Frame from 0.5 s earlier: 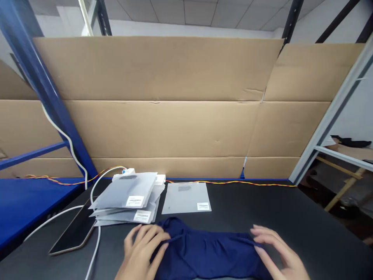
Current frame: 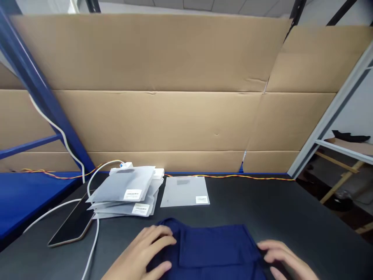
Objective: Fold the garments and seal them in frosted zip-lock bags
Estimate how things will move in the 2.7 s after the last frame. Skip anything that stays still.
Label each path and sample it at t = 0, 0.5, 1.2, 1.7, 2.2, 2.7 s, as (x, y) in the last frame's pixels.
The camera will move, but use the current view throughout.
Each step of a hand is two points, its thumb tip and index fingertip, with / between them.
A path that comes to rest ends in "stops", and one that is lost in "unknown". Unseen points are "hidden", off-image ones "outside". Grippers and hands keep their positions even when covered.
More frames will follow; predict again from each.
navy blue garment: (211, 252) (213, 252) (205, 226) (207, 211) stops
left hand: (169, 265)/(178, 242) (180, 243)/(187, 238) (180, 200)/(180, 208) (180, 200)/(179, 208) stops

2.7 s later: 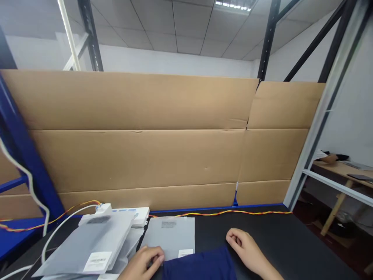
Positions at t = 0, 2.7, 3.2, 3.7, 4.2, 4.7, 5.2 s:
navy blue garment: (199, 266) outside outside outside outside (226, 243) (227, 239)
frosted zip-lock bag: (171, 236) (171, 236) (171, 236) (171, 236) (179, 258) outside outside
left hand: (164, 258)/(161, 269) outside unknown

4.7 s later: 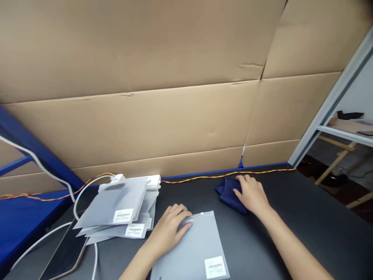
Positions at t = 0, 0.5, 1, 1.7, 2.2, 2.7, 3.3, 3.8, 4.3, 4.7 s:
navy blue garment: (232, 194) (234, 191) (232, 200) (219, 203) (208, 200) (204, 204) (206, 212) (205, 217) (208, 224) (206, 223)
frosted zip-lock bag: (192, 248) (197, 248) (203, 255) (201, 256) (200, 258) (202, 259) (201, 261) (201, 264) (197, 263) (199, 261)
left hand: (187, 221)/(192, 219) (194, 221)/(196, 228) (193, 233)/(200, 219) (192, 229)/(198, 224) (191, 227)/(194, 231) (194, 222)/(193, 226) (195, 222)/(194, 227) (199, 228)/(198, 232) (195, 233)/(195, 223) (184, 234)/(189, 225)
right hand: (236, 188)/(235, 181) (215, 215)/(218, 220) (235, 193)/(242, 196) (226, 195)/(222, 190) (217, 199)/(213, 188) (214, 208)/(208, 194) (214, 222)/(206, 210) (216, 231)/(202, 208) (212, 229)/(201, 220) (209, 226)/(206, 218)

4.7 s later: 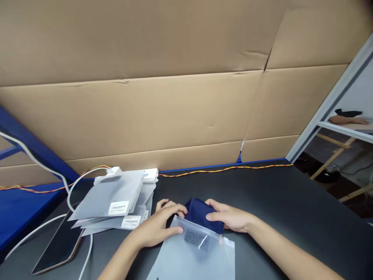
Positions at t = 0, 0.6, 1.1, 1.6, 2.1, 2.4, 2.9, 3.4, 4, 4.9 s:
navy blue garment: (203, 216) (208, 236) (204, 231) hidden hidden hidden hidden hidden hidden hidden
frosted zip-lock bag: (195, 253) (204, 263) (198, 253) (196, 248) (198, 250) (195, 259) (192, 257) (202, 239) (208, 220) (266, 176)
left hand: (180, 227)/(185, 218) (190, 227)/(189, 230) (185, 212)/(183, 217) (183, 206)/(182, 211) (183, 220)/(173, 235) (190, 218)/(192, 229) (193, 217)/(194, 222) (191, 216)/(188, 225) (182, 202)/(182, 209) (181, 207)/(183, 213)
right hand: (206, 220)/(203, 211) (210, 243)/(209, 236) (210, 203)/(206, 227) (212, 202)/(207, 224) (213, 218)/(210, 210) (201, 229)/(200, 225) (197, 227)/(197, 216) (208, 198)/(212, 197) (201, 240)/(192, 214) (257, 185)/(251, 168)

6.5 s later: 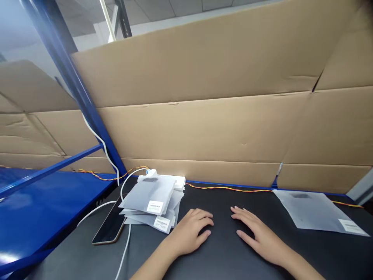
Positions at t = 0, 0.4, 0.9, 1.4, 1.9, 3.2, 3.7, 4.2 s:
frosted zip-lock bag: (149, 194) (149, 194) (149, 194) (151, 194) (157, 195) (230, 276) (220, 252) (235, 270)
left hand: (210, 231)/(217, 228) (163, 196)/(166, 193) (124, 186)/(125, 187) (140, 188)/(137, 187) (140, 184)/(142, 184) (228, 242)/(224, 250) (201, 203)/(199, 213) (221, 222)/(221, 234)
right hand: (239, 232)/(232, 218) (239, 233)/(232, 219) (239, 232)/(232, 219) (239, 232)/(232, 220) (239, 231)/(232, 220) (226, 241)/(236, 253) (249, 240)/(251, 248) (236, 274)/(231, 260)

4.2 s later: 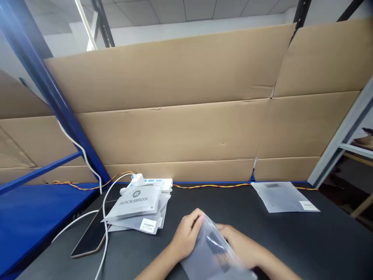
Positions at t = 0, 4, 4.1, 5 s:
frosted zip-lock bag: (214, 255) (208, 194) stops
navy blue garment: hidden (224, 267) (221, 263) (223, 243)
left hand: (204, 216)/(204, 227) outside/(207, 273) outside (194, 205)/(193, 211)

